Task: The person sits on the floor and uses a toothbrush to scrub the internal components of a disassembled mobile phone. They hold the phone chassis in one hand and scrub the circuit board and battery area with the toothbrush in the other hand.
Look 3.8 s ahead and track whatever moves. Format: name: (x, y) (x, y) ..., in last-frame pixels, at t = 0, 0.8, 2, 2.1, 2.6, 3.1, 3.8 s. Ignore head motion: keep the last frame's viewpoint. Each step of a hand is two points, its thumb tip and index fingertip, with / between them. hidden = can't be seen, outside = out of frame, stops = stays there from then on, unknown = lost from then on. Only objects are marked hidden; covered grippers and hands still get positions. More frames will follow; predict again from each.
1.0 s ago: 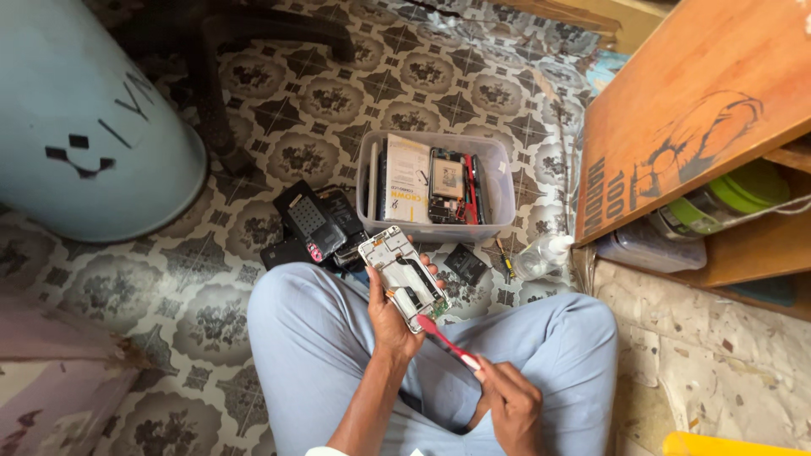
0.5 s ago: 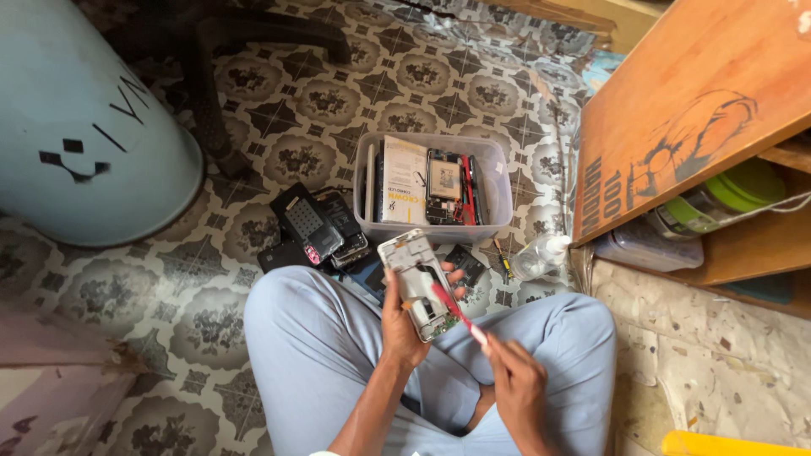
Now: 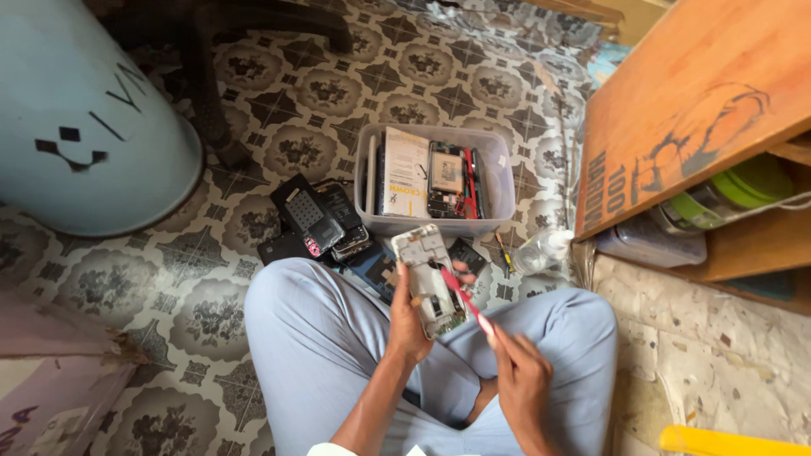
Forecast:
white disassembled phone chassis: (428, 280) (444, 291) (448, 289) (449, 294) (445, 290) stops
red and white toothbrush: (469, 304) (466, 291) (446, 283) (471, 276) (465, 277) (474, 278) (473, 275)
left hand: (398, 266)/(452, 259) (415, 272)/(465, 275) (419, 275)/(470, 283) (419, 278)/(463, 280) (413, 277)/(463, 279) (411, 275)/(453, 272) (413, 277)/(453, 274)
right hand: (497, 342)/(497, 327) (491, 326)/(492, 311) (473, 324)/(473, 308) (487, 317)/(486, 303) (483, 319)/(477, 307) (492, 320)/(490, 299) (495, 319)/(496, 300)

